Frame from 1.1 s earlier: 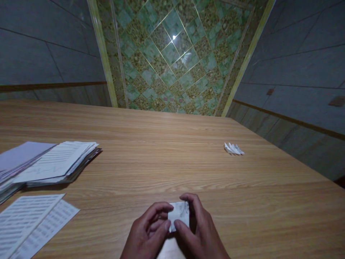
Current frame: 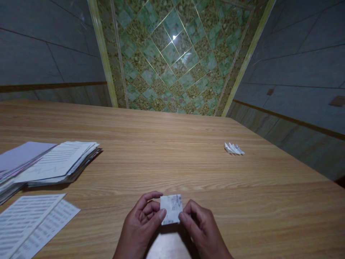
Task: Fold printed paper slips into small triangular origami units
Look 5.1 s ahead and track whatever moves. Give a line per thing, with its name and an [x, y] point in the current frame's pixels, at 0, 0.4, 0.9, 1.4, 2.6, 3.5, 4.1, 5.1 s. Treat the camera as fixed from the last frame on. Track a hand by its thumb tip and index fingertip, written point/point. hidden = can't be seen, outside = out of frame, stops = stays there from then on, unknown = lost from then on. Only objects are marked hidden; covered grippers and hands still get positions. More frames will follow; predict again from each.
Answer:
small folded printed paper slip: [171, 209] [180, 213] [178, 220] [177, 217] [179, 215] [175, 221] [170, 219] [175, 226]
left hand: [167, 206]/[160, 196] [171, 224]/[168, 213] [169, 216]/[169, 212] [172, 214]/[170, 209] [175, 222]/[178, 217] [174, 216]/[171, 208] [170, 208]/[167, 215] [171, 214]/[173, 211]
right hand: [179, 212]/[187, 227] [182, 213]/[185, 214] [187, 223]/[182, 229] [186, 219]/[183, 227] [182, 223]/[180, 216] [179, 212]/[182, 225] [182, 223]/[176, 225] [183, 214]/[184, 226]

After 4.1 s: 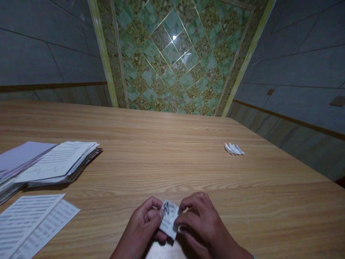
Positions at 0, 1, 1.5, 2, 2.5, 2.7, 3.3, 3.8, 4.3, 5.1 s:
small folded printed paper slip: [170, 219] [175, 226] [176, 225] [176, 223] [175, 228] [174, 227] [173, 229] [173, 227] [170, 231] [172, 216]
left hand: [170, 208]/[167, 215] [171, 214]/[173, 211] [176, 224]/[169, 235] [178, 228]/[178, 206] [179, 222]/[183, 213] [176, 220]/[179, 208] [178, 222]/[177, 227] [176, 222]/[177, 219] [176, 225]/[172, 223] [173, 217]/[174, 216]
right hand: [182, 223]/[176, 225] [183, 214]/[184, 225] [182, 211]/[184, 225] [182, 212]/[183, 225] [174, 218]/[178, 228] [173, 218]/[177, 230] [175, 221]/[183, 221] [177, 219]/[185, 231] [175, 218]/[182, 231] [171, 235]/[175, 223]

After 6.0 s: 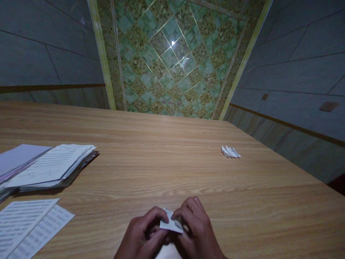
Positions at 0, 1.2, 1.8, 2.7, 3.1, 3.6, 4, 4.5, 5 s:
small folded printed paper slip: [171, 223] [171, 211] [171, 221] [170, 223] [171, 221] [170, 224] [170, 223] [168, 219] [166, 215]
left hand: [172, 229]/[169, 233] [167, 218]/[168, 223] [167, 222]/[165, 229] [161, 227]/[167, 226] [169, 241]/[169, 238] unknown
right hand: [176, 224]/[173, 225] [173, 221]/[176, 220] [179, 223]/[176, 221] [176, 227]/[175, 229] [169, 227]/[175, 236] [185, 232]/[175, 231] [182, 234]/[176, 232] [169, 244]/[163, 222] [168, 221]/[166, 226]

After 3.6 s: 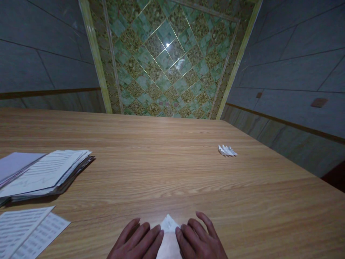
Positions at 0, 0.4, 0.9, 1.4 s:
small folded printed paper slip: [169, 225] [169, 224] [166, 221] [164, 217]
right hand: [183, 233]/[174, 232] [180, 234]/[175, 233] [168, 245]/[162, 224] [167, 222]/[165, 227]

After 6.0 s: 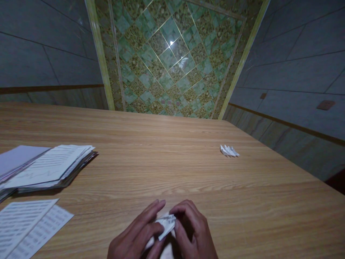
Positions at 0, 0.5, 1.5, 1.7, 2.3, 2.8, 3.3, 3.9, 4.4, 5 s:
small folded printed paper slip: [165, 226] [165, 220] [166, 220] [166, 220] [163, 228] [162, 238] [164, 216] [162, 234] [161, 240] [166, 217]
right hand: [175, 222]/[169, 221] [177, 217]/[171, 210] [169, 222]/[169, 231] [169, 218]/[170, 226] [168, 221]/[167, 228] [169, 224]/[171, 240] [171, 225]/[172, 220] [169, 226]/[167, 230] [167, 234]/[170, 232] [177, 219]/[173, 223]

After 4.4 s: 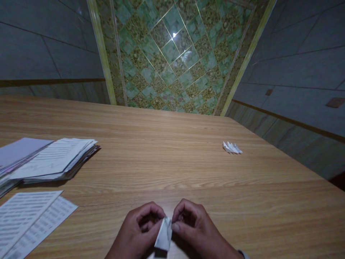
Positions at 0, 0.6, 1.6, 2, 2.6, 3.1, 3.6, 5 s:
small folded printed paper slip: [164, 233] [169, 211] [174, 220] [171, 216] [171, 220] [171, 221] [171, 220] [166, 215]
left hand: [172, 224]/[163, 226] [169, 213]/[162, 217] [169, 218]/[167, 206] [167, 215]/[166, 222] [172, 222]/[172, 228] [171, 220]/[168, 233] [167, 217]/[164, 206] [170, 223]/[169, 219]
right hand: [170, 228]/[173, 226] [179, 213]/[175, 217] [179, 209]/[179, 206] [176, 212]/[174, 215] [176, 222]/[171, 226] [177, 212]/[177, 221] [175, 217]/[175, 223] [171, 220]/[171, 219]

